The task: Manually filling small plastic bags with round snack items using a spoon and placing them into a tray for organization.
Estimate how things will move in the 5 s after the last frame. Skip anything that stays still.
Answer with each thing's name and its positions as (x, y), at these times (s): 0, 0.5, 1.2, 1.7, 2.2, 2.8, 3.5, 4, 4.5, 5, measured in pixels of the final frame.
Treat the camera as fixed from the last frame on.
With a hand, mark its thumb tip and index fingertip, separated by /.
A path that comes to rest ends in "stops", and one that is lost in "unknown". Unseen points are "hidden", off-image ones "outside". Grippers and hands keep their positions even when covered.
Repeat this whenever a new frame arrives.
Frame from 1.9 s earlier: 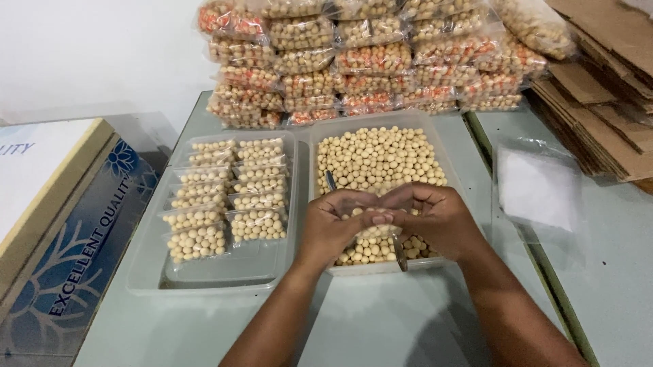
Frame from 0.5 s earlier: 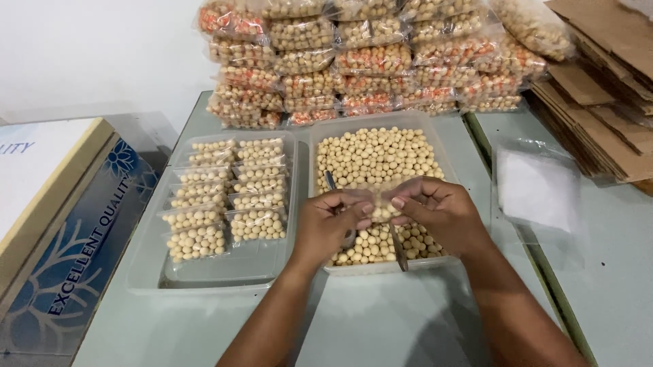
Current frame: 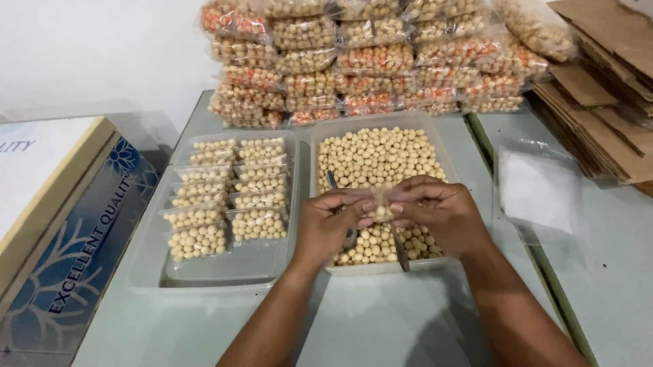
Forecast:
small clear bag filled with round snacks: (377, 207) (380, 207) (378, 203) (381, 207) (383, 199) (379, 194) (380, 199) (383, 201) (382, 196) (380, 191)
left hand: (372, 202)/(369, 199) (369, 201)/(369, 200) (386, 214)/(377, 200) (378, 202)/(376, 197) (364, 196)/(367, 194) (355, 187)/(362, 194) (375, 205)/(373, 196) (374, 198)/(374, 194) (364, 194)/(357, 198) (361, 191)/(346, 207)
right hand: (393, 207)/(393, 201) (398, 199)/(396, 195) (395, 197)/(394, 202) (399, 202)/(395, 200) (407, 190)/(405, 197) (411, 184)/(413, 198) (407, 190)/(404, 197) (400, 198)/(400, 199) (402, 191)/(404, 196) (405, 187)/(418, 196)

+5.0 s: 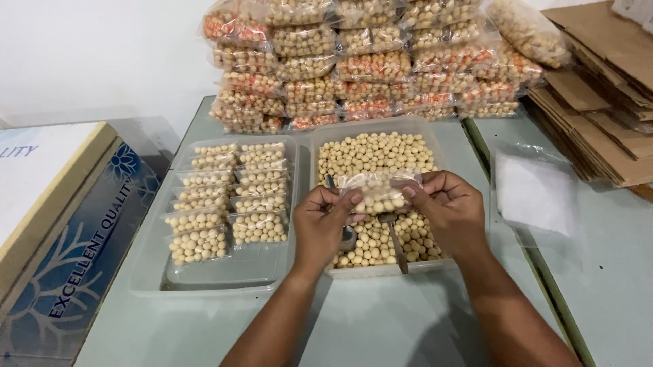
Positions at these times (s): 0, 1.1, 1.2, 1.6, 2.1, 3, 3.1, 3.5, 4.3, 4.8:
small clear bag filled with round snacks: (379, 194) (375, 187) (376, 187) (377, 189) (378, 196) (383, 216) (382, 210) (381, 210) (377, 210) (377, 204)
left hand: (360, 193)/(345, 210) (353, 192)/(336, 212) (355, 194)/(338, 215) (356, 199)/(338, 221) (352, 202)/(366, 200) (378, 225)/(384, 201) (378, 221)/(376, 196) (384, 240)/(372, 196) (371, 225)/(366, 198) (375, 224)/(366, 204)
right hand: (403, 190)/(416, 198) (406, 186)/(420, 201) (410, 187)/(423, 202) (409, 188)/(429, 201) (408, 196)/(402, 185) (414, 196)/(391, 201) (400, 226)/(389, 197) (396, 226)/(398, 202) (387, 223)/(385, 205) (395, 217)/(393, 201)

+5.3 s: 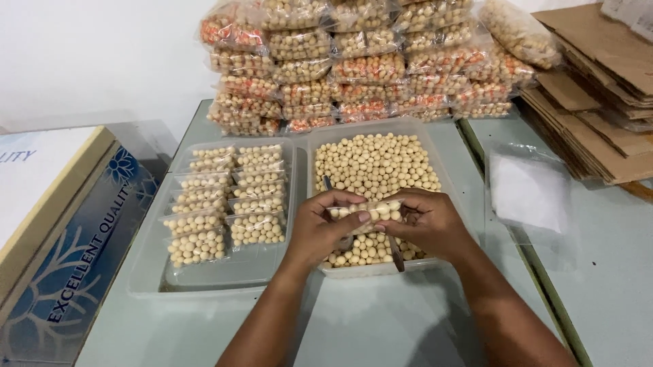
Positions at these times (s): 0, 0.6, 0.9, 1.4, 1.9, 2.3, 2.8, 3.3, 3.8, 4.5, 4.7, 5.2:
small clear bag filled with round snacks: (369, 213) (368, 211) (371, 206) (369, 202) (370, 207) (371, 202) (376, 197) (375, 200) (375, 211) stops
left hand: (372, 219)/(364, 202) (359, 201)/(361, 191) (371, 226)/(362, 199) (366, 225)/(356, 201) (370, 232)/(361, 195) (367, 229)/(360, 197) (360, 208)/(349, 199) (369, 212)/(357, 199) (371, 216)/(370, 195) (369, 218)/(369, 203) (367, 213)/(365, 202) (366, 226)/(364, 200)
right hand: (376, 224)/(375, 203) (378, 218)/(379, 200) (393, 219)/(394, 207) (388, 213)/(390, 207) (385, 211)/(387, 210) (386, 205)/(387, 203) (398, 207)/(404, 208) (387, 212)/(389, 200) (383, 216)/(384, 196) (377, 221)/(377, 200) (380, 222)/(379, 201) (382, 222)/(384, 198)

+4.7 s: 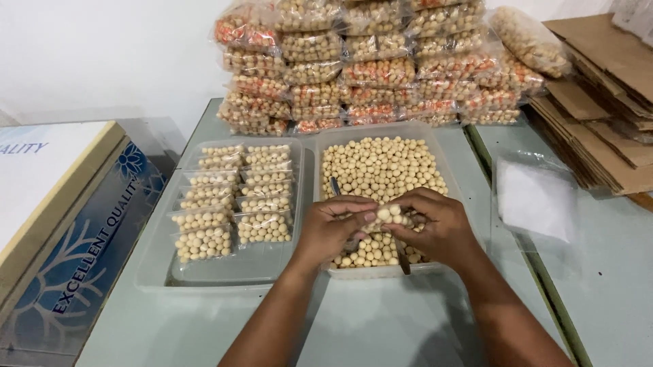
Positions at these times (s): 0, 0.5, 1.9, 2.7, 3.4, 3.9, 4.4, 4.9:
small clear bag filled with round snacks: (386, 215) (381, 217) (249, 248) (243, 241) (235, 234) (241, 231) (241, 227) (245, 224)
left hand: (375, 216)/(374, 205) (374, 229)/(373, 202) (252, 255)/(248, 230) (234, 251)/(237, 221) (208, 244)/(206, 208) (210, 246)/(213, 208) (212, 249)/(209, 211) (208, 243)/(209, 211)
right hand: (388, 225)/(388, 204) (391, 225)/(393, 201) (276, 244)/(276, 229) (278, 241)/(272, 220) (262, 246)/(235, 243) (271, 240)/(243, 243) (273, 235)/(247, 239) (271, 237)/(249, 239)

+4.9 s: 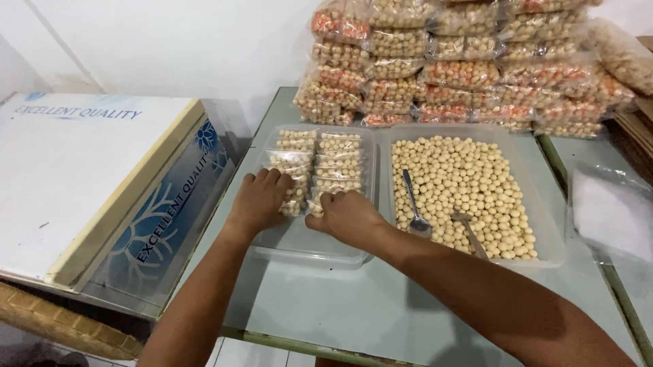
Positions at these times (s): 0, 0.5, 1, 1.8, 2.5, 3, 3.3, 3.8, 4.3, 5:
small clear bag filled with round snacks: (326, 201) (326, 201) (327, 200) (327, 199) (325, 210) (332, 214) stops
metal spoon with bluish handle: (414, 205) (414, 205) (414, 205) (414, 205) (414, 205) (414, 205) (414, 205) (414, 205) (415, 214) (491, 223)
left hand: (279, 217)/(283, 188) (278, 217)/(280, 193) (275, 215)/(280, 197) (276, 215)/(280, 194) (311, 222)/(310, 201) (319, 222)/(316, 202) (331, 226)/(331, 196) (401, 188)/(411, 168) (381, 208)/(389, 183) (395, 209)/(401, 186)
right hand: (340, 218)/(318, 218) (338, 218)/(316, 217) (343, 224)/(315, 217) (340, 213)/(305, 203) (343, 208)/(333, 199) (341, 215)/(338, 196) (417, 204)/(417, 179) (467, 214)/(456, 196) (402, 191)/(405, 187) (490, 217)/(491, 218)

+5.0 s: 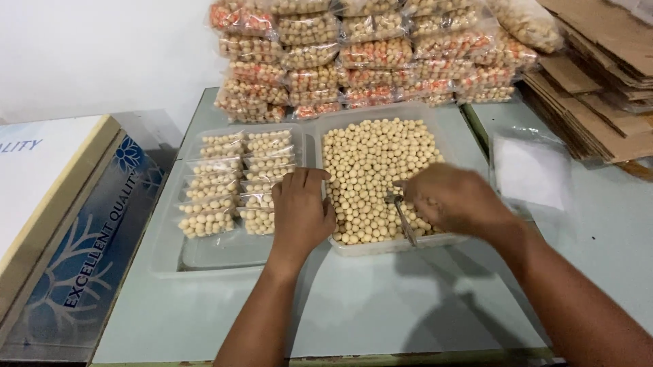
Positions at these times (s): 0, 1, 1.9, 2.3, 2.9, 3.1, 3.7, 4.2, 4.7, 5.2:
metal spoon with brownish handle: (404, 221) (380, 209) (348, 238) (348, 238) (348, 238) (348, 238) (348, 238) (348, 238) (344, 222) (355, 214)
small empty clear plastic bag: hidden hidden hidden hidden hidden (534, 201) (536, 227) (379, 188) (353, 165) (357, 168)
left hand: (324, 203)/(327, 179) (323, 203)/(326, 179) (342, 204)/(345, 189) (341, 206)/(346, 193) (344, 206)/(342, 189) (344, 205)/(342, 189) (371, 196)/(363, 178) (382, 187)/(381, 191) (335, 169)/(340, 164) (341, 172)/(343, 167)
right hand: (411, 196)/(413, 197) (370, 247)/(367, 247) (552, 239)/(546, 228) (542, 206)/(542, 195) (528, 211)/(538, 208) (544, 212)/(550, 217) (546, 236)/(563, 239) (392, 187)/(405, 172) (352, 260)/(346, 251) (365, 232)/(363, 226)

